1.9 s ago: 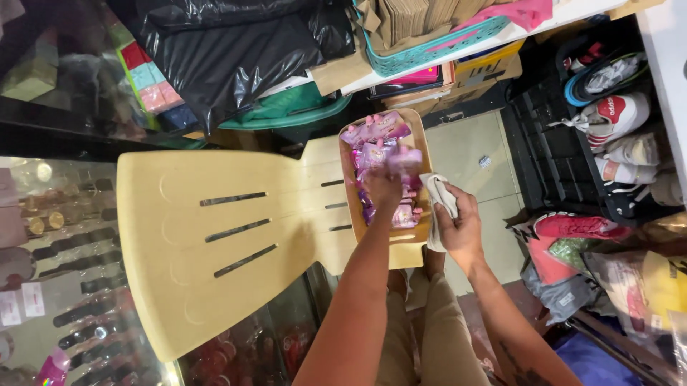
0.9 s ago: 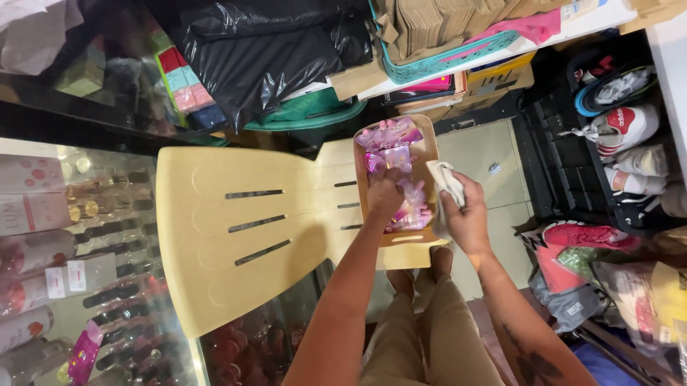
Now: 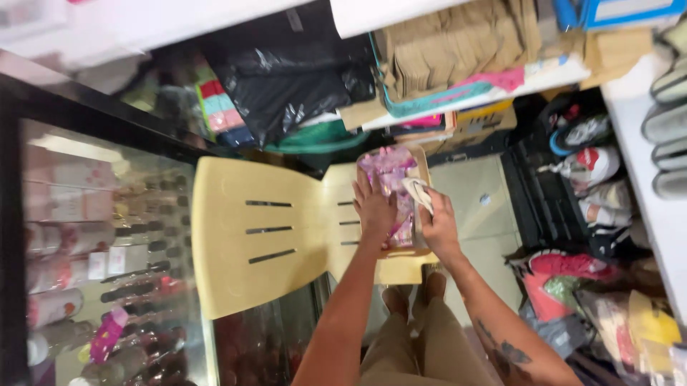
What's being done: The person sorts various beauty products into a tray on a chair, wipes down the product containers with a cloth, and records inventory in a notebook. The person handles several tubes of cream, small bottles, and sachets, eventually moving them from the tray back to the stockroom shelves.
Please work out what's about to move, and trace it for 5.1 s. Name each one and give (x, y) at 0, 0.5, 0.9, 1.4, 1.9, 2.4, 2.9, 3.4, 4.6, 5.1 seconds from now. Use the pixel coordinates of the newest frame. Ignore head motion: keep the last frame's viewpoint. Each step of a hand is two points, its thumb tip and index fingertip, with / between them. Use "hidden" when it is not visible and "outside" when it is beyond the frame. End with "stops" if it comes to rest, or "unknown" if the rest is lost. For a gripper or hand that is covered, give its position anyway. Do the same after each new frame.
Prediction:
beige wiping cloth: (419, 195) (419, 234) (445, 237) (621, 140) outside outside outside stops
left hand: (395, 194)/(373, 170) (391, 225)/(365, 194) (392, 225)/(367, 193) (478, 154)/(445, 120) (540, 87)/(503, 47) (535, 83)/(502, 37) (500, 84)/(468, 43) (469, 78)/(452, 22) outside outside
right hand: (421, 207)/(426, 187) (422, 229)/(424, 207) (451, 233)/(456, 210) (618, 131)/(646, 92) outside outside (640, 79)/(675, 31) outside outside outside

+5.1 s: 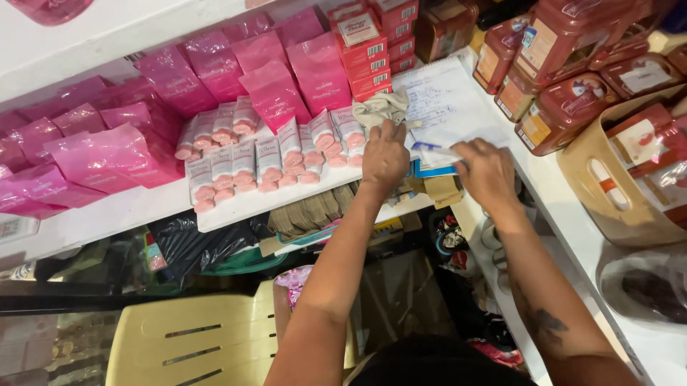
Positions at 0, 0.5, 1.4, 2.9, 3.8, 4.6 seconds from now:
blue ballpoint pen: (438, 150) (468, 98) (435, 94) (436, 90) (431, 90) (444, 85)
left hand: (402, 149)/(403, 133) (416, 150)/(404, 129) (414, 153)/(400, 129) (412, 149)/(397, 126) (411, 149)/(396, 125) (403, 148)/(387, 126)
right hand: (456, 165)/(454, 149) (450, 84)/(420, 107) (401, 113)/(412, 131) (402, 113)/(409, 130) (401, 115)/(414, 129) (402, 102)/(407, 122)

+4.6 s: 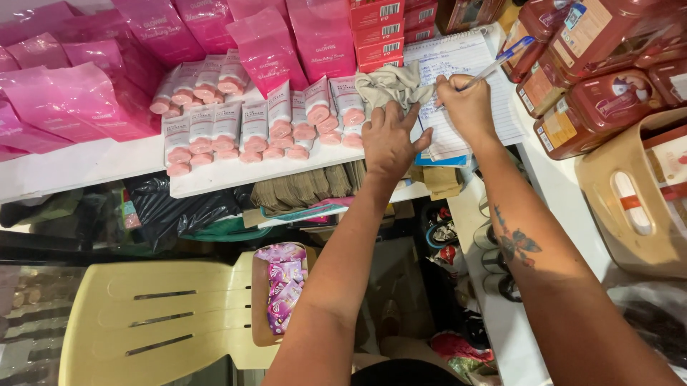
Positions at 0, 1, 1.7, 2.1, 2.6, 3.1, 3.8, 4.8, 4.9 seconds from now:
blue ballpoint pen: (496, 64) (486, 68) (481, 66) (475, 67) (481, 67) (481, 69) (491, 57) (479, 55) (480, 54)
right hand: (437, 80)/(439, 103) (420, 85)/(438, 110) (427, 87)/(438, 109) (428, 92)/(437, 109) (433, 91)/(437, 106) (435, 88)/(446, 107) stops

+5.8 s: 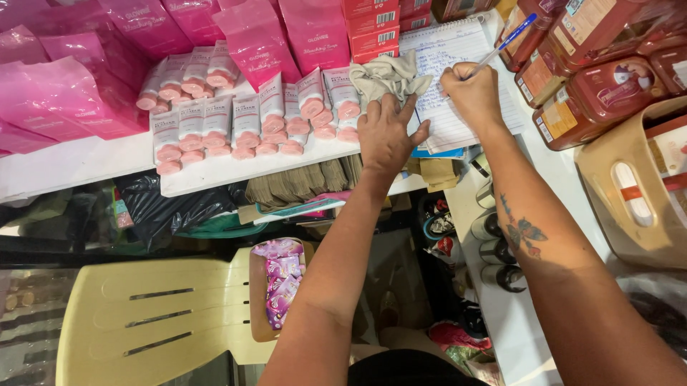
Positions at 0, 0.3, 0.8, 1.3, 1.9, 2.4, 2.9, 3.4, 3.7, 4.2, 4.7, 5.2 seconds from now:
blue ballpoint pen: (497, 49) (492, 47) (494, 43) (498, 44) (512, 43) (431, 63) (472, 56) stops
left hand: (428, 124)/(413, 96) (427, 123)/(412, 95) (427, 123)/(413, 96) (428, 124)/(414, 95) (427, 125)/(413, 97) (428, 126)/(414, 97) (421, 137)/(409, 107) (312, 204)/(300, 179) (230, 230)/(211, 204) (172, 248)/(150, 224) (200, 268)/(174, 239) (276, 283)/(259, 246)
right hand: (445, 73)/(457, 96) (443, 75)/(449, 94) (446, 73)/(448, 90) (449, 71)/(447, 83) (456, 66)/(460, 87) (432, 83)/(448, 91) (434, 110)/(463, 90) (371, 202)/(388, 190) (302, 239)/(319, 218) (229, 279)/(238, 252) (238, 298)/(244, 271) (330, 319)/(342, 294)

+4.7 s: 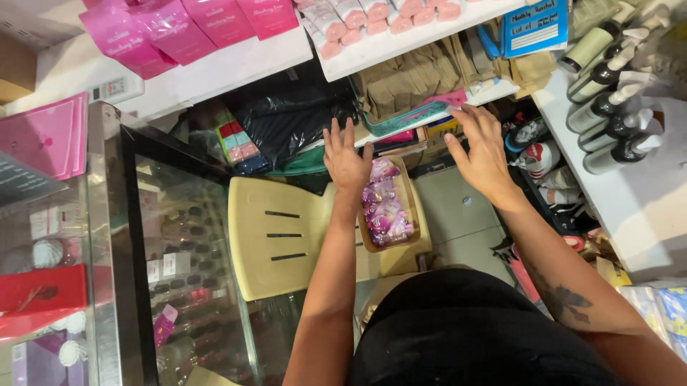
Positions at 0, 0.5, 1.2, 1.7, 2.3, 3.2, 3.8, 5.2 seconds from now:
blue floral wrapped pack: (660, 313) (660, 313) (660, 313) (660, 313) (660, 313) (660, 313) outside outside
left hand: (370, 146)/(349, 119) (449, 147)/(436, 111) (594, 149)/(601, 108) (638, 149)/(658, 110) (651, 149)/(678, 115) outside outside outside
right hand: (448, 137)/(454, 110) (534, 146)/(549, 119) outside outside outside outside outside outside

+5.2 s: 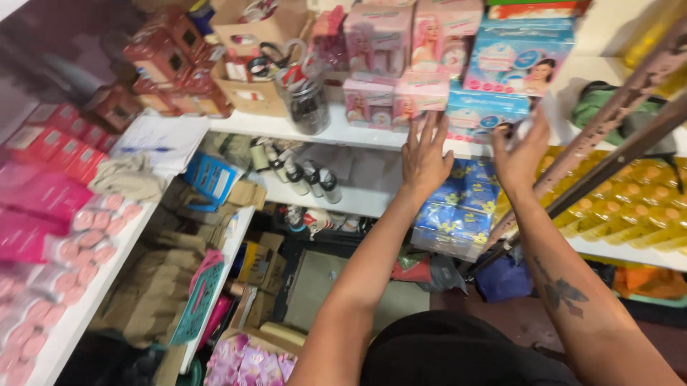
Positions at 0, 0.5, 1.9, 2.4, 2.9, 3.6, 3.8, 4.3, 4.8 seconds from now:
bunch of white tubes with pink caps: (27, 327) (27, 327) (24, 348) (24, 344) (17, 357) (21, 366) (26, 379) outside outside
left hand: (451, 154)/(446, 116) (291, 233)/(260, 212) (1, 381)/outside outside outside (6, 379)/(12, 373) outside/(19, 384) outside outside
right hand: (495, 133)/(541, 105) (311, 210)/(307, 177) (26, 340)/outside (13, 349)/(7, 332) (34, 350)/(1, 344) (31, 359)/outside (29, 375)/outside outside outside

